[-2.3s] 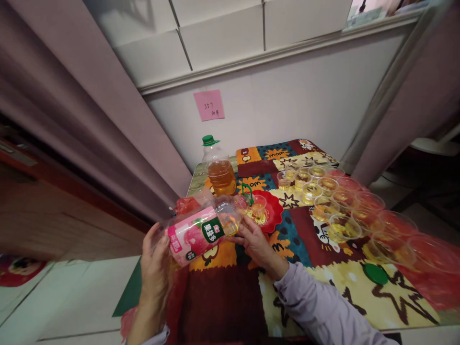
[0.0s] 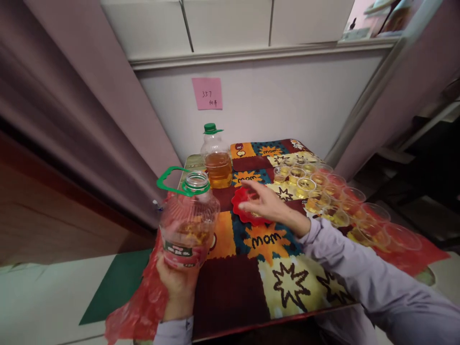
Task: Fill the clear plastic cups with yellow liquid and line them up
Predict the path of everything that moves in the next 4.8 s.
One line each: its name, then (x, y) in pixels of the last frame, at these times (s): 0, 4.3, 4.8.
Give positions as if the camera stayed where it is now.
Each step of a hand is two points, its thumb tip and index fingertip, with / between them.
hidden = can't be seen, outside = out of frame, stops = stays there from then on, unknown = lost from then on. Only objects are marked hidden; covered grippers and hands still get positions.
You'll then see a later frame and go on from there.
large plastic bottle with pink label: (189, 222) (183, 237) (195, 231)
small clear plastic cup: (248, 201) hidden (289, 187)
small clear plastic cup: hidden (244, 193) (254, 200)
left hand: (165, 244)/(177, 228) (177, 262)/(170, 226) (192, 252)/(176, 215)
right hand: (237, 210)/(237, 186) (245, 191)/(248, 194) (256, 201)/(255, 196)

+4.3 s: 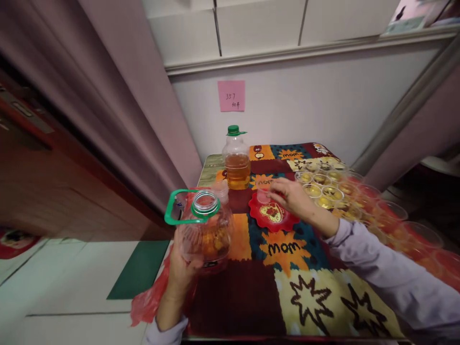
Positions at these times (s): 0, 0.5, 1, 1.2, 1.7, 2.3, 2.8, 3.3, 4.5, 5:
large plastic bottle with pink label: (204, 233) (217, 229) (247, 222) (239, 227) (235, 228) (220, 230) (223, 224) (226, 220) (227, 219) (229, 218)
small clear plastic cup: (264, 196) (272, 203) stops
left hand: (200, 257)/(192, 220) (214, 249)/(199, 210) (240, 248)/(221, 204) (195, 236)/(196, 219) (192, 241)/(205, 229) (176, 234)/(183, 231) (185, 222)/(192, 218) (186, 216)/(192, 213) (191, 211)/(195, 212) (196, 207)/(197, 209)
right hand: (266, 193)/(268, 197) (276, 205)/(275, 199) (252, 249)/(260, 198) (253, 238)/(260, 197) (251, 235)/(259, 198) (253, 225)/(252, 199) (255, 218)/(254, 197) (258, 213)/(254, 196) stops

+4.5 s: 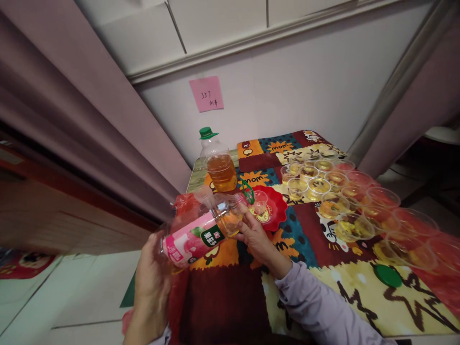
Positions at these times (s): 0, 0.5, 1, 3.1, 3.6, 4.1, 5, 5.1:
large plastic bottle with pink label: (202, 233) (203, 231) (202, 232) (204, 231) (207, 232) (199, 238) (193, 240) (197, 237)
right hand: (235, 221)/(235, 202) (236, 220)/(234, 203) (236, 220)/(233, 206) (237, 219)/(235, 205) (233, 222)/(237, 200) (214, 241)/(226, 206) (253, 209)/(254, 194) (253, 208)/(254, 194)

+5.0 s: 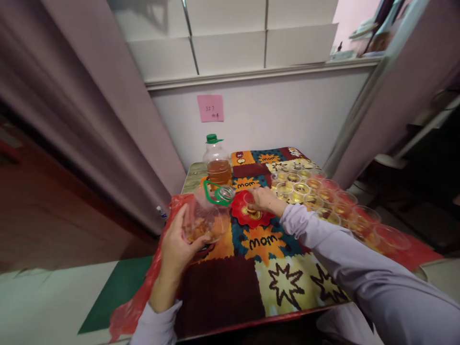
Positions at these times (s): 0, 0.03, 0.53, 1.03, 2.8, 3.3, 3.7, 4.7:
large plastic bottle with pink label: (203, 222) (206, 220) (205, 218) (198, 221) hidden (203, 221) (214, 221) (215, 223)
small clear plastic cup: (252, 203) (254, 202) (294, 193) (298, 202) hidden (298, 204) stops
small clear plastic cup: hidden hidden hidden hidden (220, 173) (255, 204) stops
left hand: (214, 233)/(193, 204) (213, 232)/(191, 204) (207, 231)/(186, 203) (197, 235)/(177, 206) unknown
right hand: (252, 205)/(252, 193) (252, 204)/(252, 193) (293, 200)/(293, 188) (295, 207)/(297, 193) (222, 181)/(222, 183) (256, 207)/(255, 205) (231, 239)/(237, 204) (231, 225)/(236, 202)

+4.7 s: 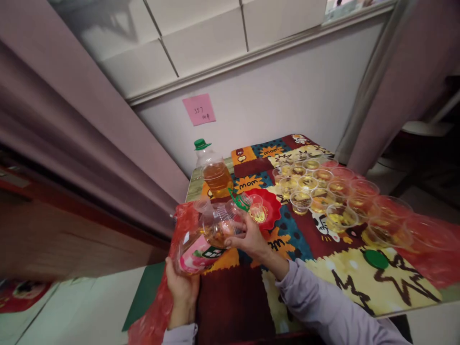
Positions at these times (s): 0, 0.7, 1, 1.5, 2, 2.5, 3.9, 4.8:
large plastic bottle with pink label: (211, 238) (198, 242) (200, 240) (202, 238) (201, 238) (202, 235) stops
left hand: (169, 253)/(184, 242) (152, 248)/(168, 241) (156, 249)/(165, 242) (160, 244)/(164, 241) (162, 240)/(164, 241) (166, 236)/(170, 233) stops
right hand: (223, 242)/(231, 211) (221, 229)/(226, 204) (223, 228)/(226, 205) (225, 226)/(227, 207) (227, 224)/(227, 210) (229, 222)/(228, 208) stops

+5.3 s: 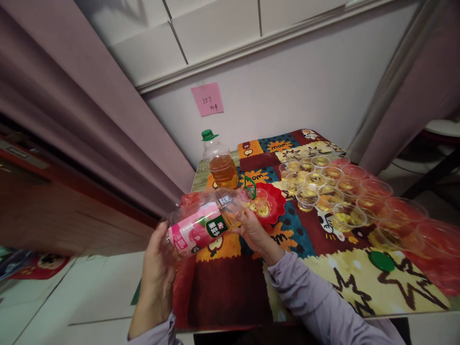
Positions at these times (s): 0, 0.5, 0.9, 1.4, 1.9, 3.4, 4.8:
large plastic bottle with pink label: (206, 223) (205, 224) (205, 225) (210, 229) (204, 227) (199, 221) (191, 233)
small clear plastic cup: (260, 201) (260, 201) (260, 201) (260, 201) (260, 201) (322, 216) hidden
left hand: (171, 221)/(172, 220) (172, 223)/(172, 222) (171, 222)/(175, 221) (175, 239)/(180, 232) (204, 245)/(184, 217) (200, 242)/(180, 218) (187, 260)/(170, 230)
right hand: (233, 212)/(232, 202) (233, 213)/(232, 201) (232, 213)/(232, 202) (215, 229)/(226, 202) (229, 219)/(231, 191) (317, 226)/(319, 211) unknown

